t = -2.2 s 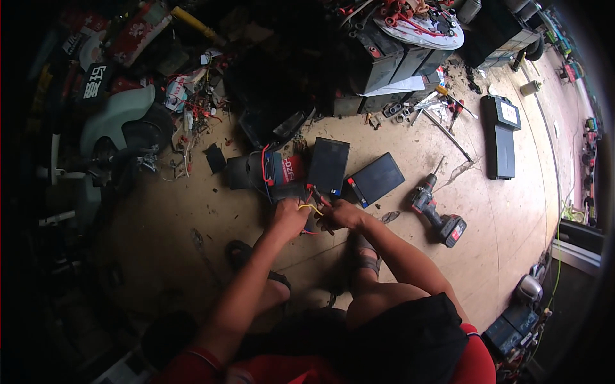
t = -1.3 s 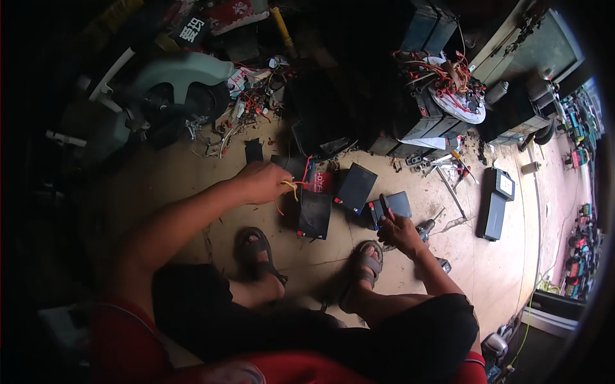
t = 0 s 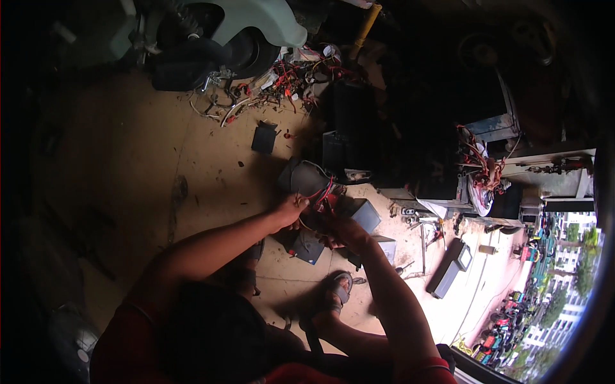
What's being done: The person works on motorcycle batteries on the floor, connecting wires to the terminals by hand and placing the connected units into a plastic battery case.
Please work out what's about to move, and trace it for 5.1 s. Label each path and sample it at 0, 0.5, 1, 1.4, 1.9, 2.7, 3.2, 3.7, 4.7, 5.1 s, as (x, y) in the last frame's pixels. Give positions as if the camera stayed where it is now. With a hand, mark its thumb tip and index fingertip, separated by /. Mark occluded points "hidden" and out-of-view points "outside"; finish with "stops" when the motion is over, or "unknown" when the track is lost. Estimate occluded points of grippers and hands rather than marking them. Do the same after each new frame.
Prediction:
red-handled cutting pliers: (320, 225) (317, 233) (324, 230) (324, 224) (315, 218) (309, 214) (328, 210) (328, 206) (328, 202) (359, 194)
bunch of yellow and red wires: (306, 209) (306, 208) (302, 205) (305, 203) (304, 199) (308, 194) (307, 191) (304, 189) (301, 189) (299, 185)
left hand: (308, 199)/(307, 205) (317, 193)/(312, 196) (317, 204)/(318, 196) (321, 202)/(322, 191) (319, 198)/(315, 192) (320, 189)/(311, 186) (318, 180)/(313, 187) (320, 182)/(316, 187) (315, 180)/(311, 188) (308, 175)/(308, 182)
right hand: (328, 216)/(322, 232) (321, 226)/(317, 237) (326, 226)/(323, 236) (322, 222)/(321, 234) (311, 230)/(302, 229) (301, 231)/(304, 227) (324, 219)/(324, 224) (335, 203)/(328, 209) (322, 205)/(320, 214) (345, 202)/(347, 199)

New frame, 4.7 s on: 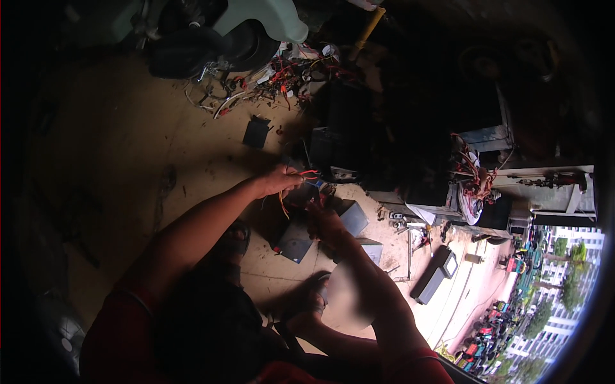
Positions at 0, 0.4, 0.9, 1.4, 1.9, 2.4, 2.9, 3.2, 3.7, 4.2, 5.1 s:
red-handled cutting pliers: (318, 202) (350, 196) (372, 177) (512, 320) outside outside outside (451, 383) outside (469, 366) (460, 349)
bunch of yellow and red wires: (291, 186) (290, 183) (296, 179) (269, 224) (383, 108) (367, 172) hidden hidden hidden hidden hidden
black plastic battery case shell: (338, 132) (338, 132) (353, 136) (519, 338) hidden hidden hidden outside outside outside outside
left hand: (307, 179)/(302, 186) (300, 173)/(299, 180) (307, 172)/(303, 180) (303, 245)/(294, 253) (406, 114)/(397, 125) (399, 110)/(385, 93) (459, 345)/(491, 331) outside (394, 373)/(431, 358) (411, 358)/(426, 334) (422, 376)/(441, 329)
right hand: (312, 204)/(309, 214) (335, 203)/(337, 200) (353, 174)/(350, 174) (497, 314)/(492, 316) outside outside outside outside outside/(438, 382) (461, 366)/(456, 362) (453, 357)/(453, 354)

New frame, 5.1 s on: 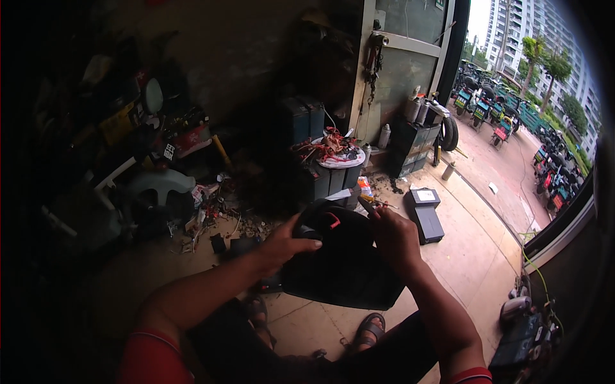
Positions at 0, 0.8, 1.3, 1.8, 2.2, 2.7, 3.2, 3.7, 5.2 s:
red-handled cutting pliers: (370, 209) (335, 236) (340, 244) (341, 245) (343, 247) (337, 246) (340, 245) (342, 249) (336, 250)
black plastic battery case shell: (338, 261) (328, 258) (330, 269) (333, 270) (339, 270) (347, 273) (351, 268) (338, 270) (343, 269)
left hand: (320, 242)/(313, 215) (315, 239)/(316, 210) (318, 249)/(323, 217) (320, 251)/(326, 219) (320, 254)/(324, 220) (315, 255)/(322, 218) (316, 252)/(321, 215) (320, 252)/(324, 219) (316, 255)/(318, 215)
right hand: (374, 217)/(379, 217) (342, 250)/(330, 251) (345, 253)/(334, 252) (347, 252)/(335, 255) (344, 251)/(334, 261) (338, 256)/(330, 264) (338, 258)/(330, 264) (344, 255)/(332, 263) (330, 251)/(326, 274)

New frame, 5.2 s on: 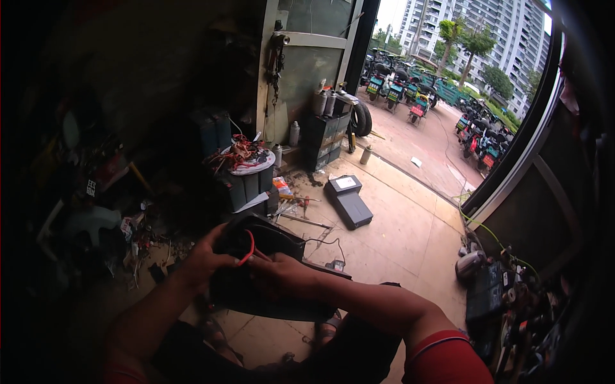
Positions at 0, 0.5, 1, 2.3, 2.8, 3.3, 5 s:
black plastic battery case shell: (269, 272) (276, 275) (263, 274) (260, 276) (259, 261) (262, 269) (277, 271)
left hand: (238, 264)/(232, 225) (236, 262)/(233, 226) (239, 259)/(238, 226) (237, 265)/(237, 229) (231, 253)/(229, 219) (234, 259)/(234, 224) (233, 268)/(233, 229)
right hand: (251, 257)/(255, 280) (247, 257)/(258, 284) (258, 260)/(256, 273) (248, 264)/(254, 278) (252, 256)/(245, 274) (256, 260)/(240, 268) (247, 267)/(255, 280)

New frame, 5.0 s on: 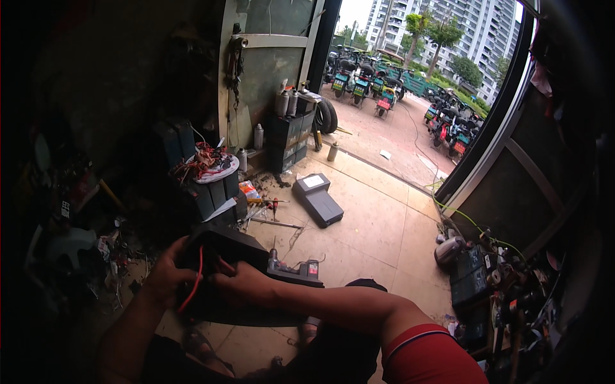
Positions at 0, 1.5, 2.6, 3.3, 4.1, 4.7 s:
red-handled cutting pliers: (222, 266) (227, 268) (294, 193) (322, 226) (376, 212) (298, 238)
black plastic battery case shell: (242, 278) (224, 281) (209, 236) (252, 244) (326, 200) (317, 206)
left hand: (198, 278)/(196, 239) (203, 277)/(202, 239) (154, 237)/(158, 225) (160, 239)/(171, 240) (186, 260)/(186, 251) (191, 264)/(189, 251)
right hand: (212, 277)/(223, 288) (212, 271)/(214, 274) (274, 206)/(290, 213) (316, 233)/(318, 237) (367, 205)/(370, 210) (299, 247)/(303, 240)

